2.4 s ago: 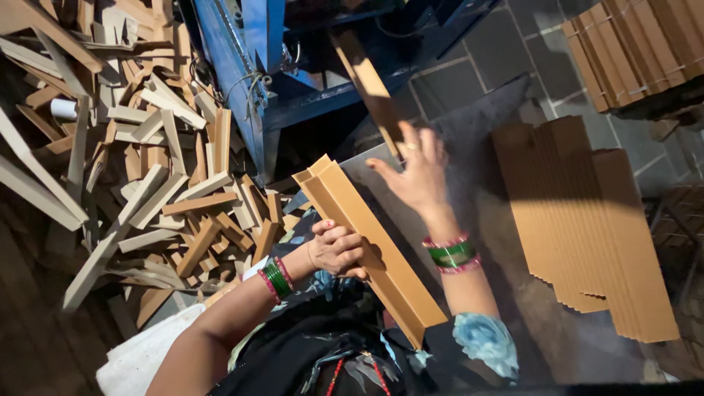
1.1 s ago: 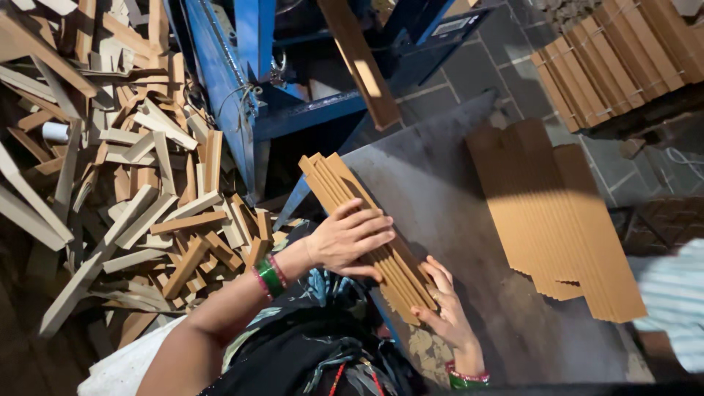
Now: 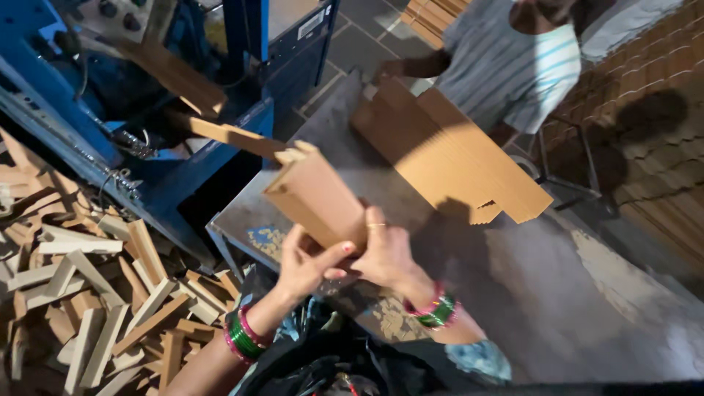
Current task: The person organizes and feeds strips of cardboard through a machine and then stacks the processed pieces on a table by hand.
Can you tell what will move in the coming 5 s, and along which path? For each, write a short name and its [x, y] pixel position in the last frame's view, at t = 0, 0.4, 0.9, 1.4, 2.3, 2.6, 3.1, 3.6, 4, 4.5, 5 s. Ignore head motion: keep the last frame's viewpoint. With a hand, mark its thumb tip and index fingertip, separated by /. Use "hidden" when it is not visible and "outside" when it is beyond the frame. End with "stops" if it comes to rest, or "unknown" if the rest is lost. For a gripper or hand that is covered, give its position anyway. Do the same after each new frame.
stack of brown cardboard angle strips: [319, 200] [496, 111] [485, 111] [485, 111] hidden hidden hidden hidden hidden hidden hidden
stack of brown cardboard angle strips: [233, 136] [233, 136] [233, 136] [228, 137] [252, 237] [254, 244] [241, 242] [263, 247] [266, 244] [269, 233] [267, 234]
left hand: [346, 245]/[335, 216] [341, 261]/[336, 231] [340, 262]/[335, 231] [309, 274]/[297, 257] [298, 224]/[281, 235] [293, 231]/[280, 238] [287, 235]/[275, 223] [301, 238]/[285, 239] [300, 241]/[283, 244] [295, 235]/[281, 239] [292, 238]/[285, 222]
right hand: [329, 267]/[357, 201] [487, 148]/[515, 83] [443, 124]/[483, 55] [279, 184]/[288, 154] [316, 225]/[314, 197] [239, 169]/[251, 112] [340, 217]/[336, 209] [300, 224]/[286, 199] [240, 147]/[252, 94] [248, 162]/[251, 110] [325, 224]/[317, 200]

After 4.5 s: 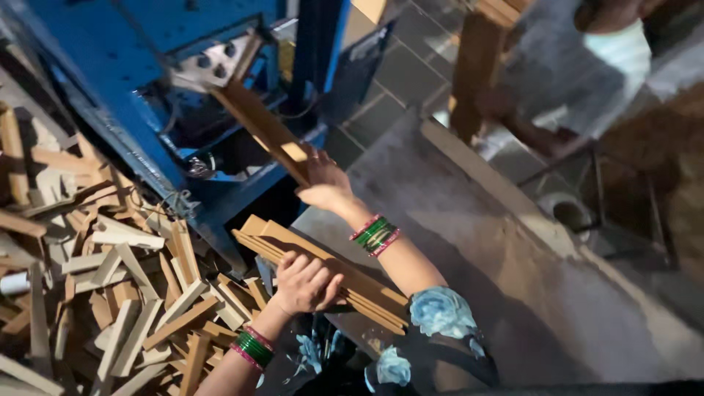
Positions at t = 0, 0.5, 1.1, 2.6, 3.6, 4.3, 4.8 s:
stack of brown cardboard angle strips: [321, 275] [328, 276] [328, 273] [331, 270] [335, 251] [336, 264] [414, 230]
left hand: [339, 274]/[324, 276] [337, 278]/[333, 262] [338, 273]/[328, 263] [347, 279]/[339, 258] [332, 296]/[343, 268] [347, 287]/[365, 268] [417, 283]/[406, 234]
right hand: [297, 192]/[307, 143] [365, 264]/[359, 238] [332, 220]/[332, 185] [381, 300]/[373, 279] [384, 279]/[376, 267] [387, 299]/[386, 285] [389, 306]/[428, 247]

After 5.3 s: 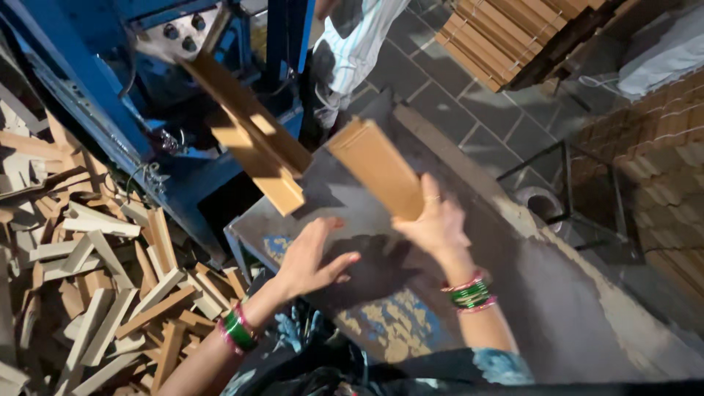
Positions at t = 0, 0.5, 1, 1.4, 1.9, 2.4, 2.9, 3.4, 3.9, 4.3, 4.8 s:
stack of brown cardboard angle strips: [380, 171] [441, 163] [437, 176] stops
stack of brown cardboard angle strips: [259, 167] [259, 167] [246, 161] [317, 254] [401, 246] [353, 280] [277, 274] [289, 267] [277, 275] [273, 277] [293, 271]
left hand: [352, 260]/[339, 223] [343, 268]/[325, 240] [312, 243]/[296, 220] [315, 268]/[324, 257] [383, 251]/[402, 242] [360, 296]/[358, 275] [309, 256]/[300, 256] [304, 270]/[302, 249] [316, 271]/[299, 267] [313, 267]/[299, 266] [311, 270]/[307, 253]
right hand: [397, 220]/[428, 173] [399, 179]/[420, 133] [297, 180]/[301, 177] [393, 273]/[399, 261] [455, 303]/[465, 282] [455, 277]/[460, 264] [283, 180]/[292, 170] [393, 277]/[384, 272] [269, 196]/[284, 161] [322, 200]/[321, 194] [373, 278]/[371, 272]

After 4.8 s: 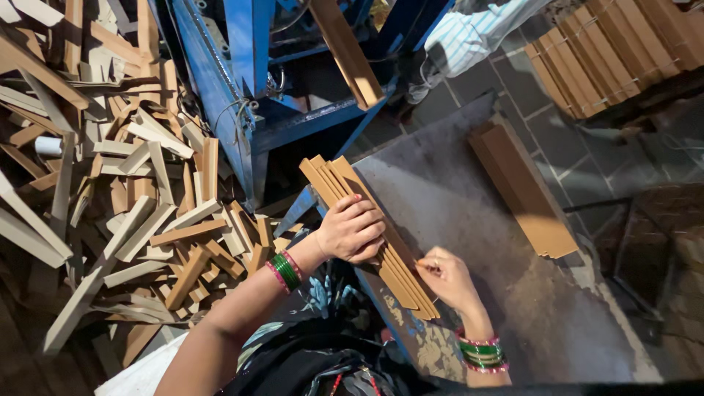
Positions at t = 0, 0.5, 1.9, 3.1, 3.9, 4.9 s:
stack of brown cardboard angle strips: [370, 239] [370, 239] [374, 217] [551, 210] stops
stack of brown cardboard angle strips: hidden hidden hidden [381, 140] [381, 140] [409, 244]
left hand: [381, 243]/[383, 226] [382, 239]/[379, 228] [391, 206]/[371, 213] [424, 281]/[431, 238] [420, 280]/[424, 238] [387, 259]/[405, 242]
right hand: [421, 268]/[418, 262] [416, 223]/[422, 204] [485, 296]/[517, 254] [545, 250]/[581, 213] [423, 194]/[458, 134] [439, 278]/[441, 268]

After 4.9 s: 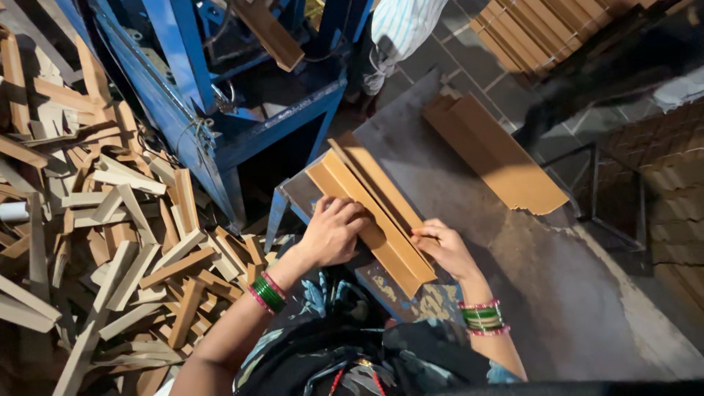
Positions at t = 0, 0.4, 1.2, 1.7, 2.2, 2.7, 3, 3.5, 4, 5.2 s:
stack of brown cardboard angle strips: [372, 220] [373, 219] [330, 221] [333, 220] [334, 217] [331, 215] [334, 215] [336, 222] [334, 222] [340, 221]
left hand: [354, 239]/[367, 219] [353, 239]/[365, 230] [337, 205]/[321, 208] [338, 210]/[330, 201] [348, 207]/[331, 206] [342, 209]/[328, 210] [342, 210]/[328, 209] [348, 215]/[329, 207] [347, 215]/[329, 208] [362, 218]/[343, 205]
right hand: [412, 247]/[413, 238] [449, 238]/[446, 231] [342, 164]/[353, 131] [358, 175]/[354, 159] [386, 214]/[367, 203] [296, 131]/[319, 76] [339, 160]/[342, 132] [371, 238]/[366, 216] [334, 147]/[345, 109] [395, 264]/[383, 242]

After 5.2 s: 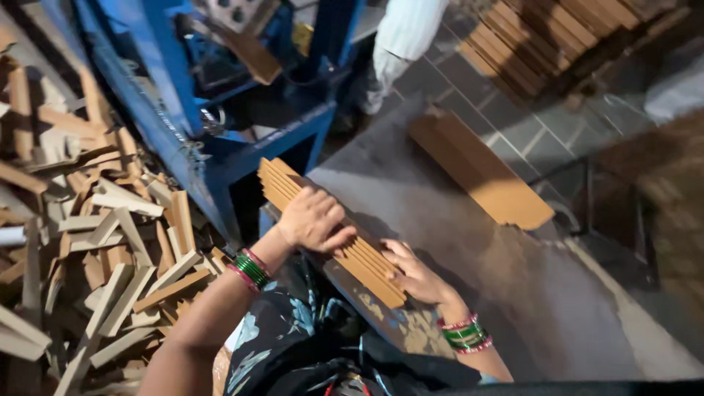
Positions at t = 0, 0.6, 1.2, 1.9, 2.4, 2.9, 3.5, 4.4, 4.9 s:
stack of brown cardboard angle strips: [332, 233] [420, 191] [426, 164] [491, 152] stops
stack of brown cardboard angle strips: hidden hidden hidden [298, 147] [305, 144] [300, 180] [306, 227] [315, 222] [315, 229]
left hand: [354, 231]/[335, 218] [378, 182]/[390, 195] [397, 253]/[395, 219] [379, 258]/[374, 228] [359, 235]/[356, 224] [338, 231]/[326, 213] [344, 233]/[327, 239] [347, 239]/[334, 229] [341, 237]/[328, 232]
right hand: [386, 275]/[375, 254] [387, 244]/[427, 197] [430, 222]/[452, 194] [492, 178]/[500, 131] [325, 178]/[344, 162] [358, 213]/[360, 206] [351, 185]/[369, 157] [396, 265]/[378, 258] [305, 167]/[325, 123]

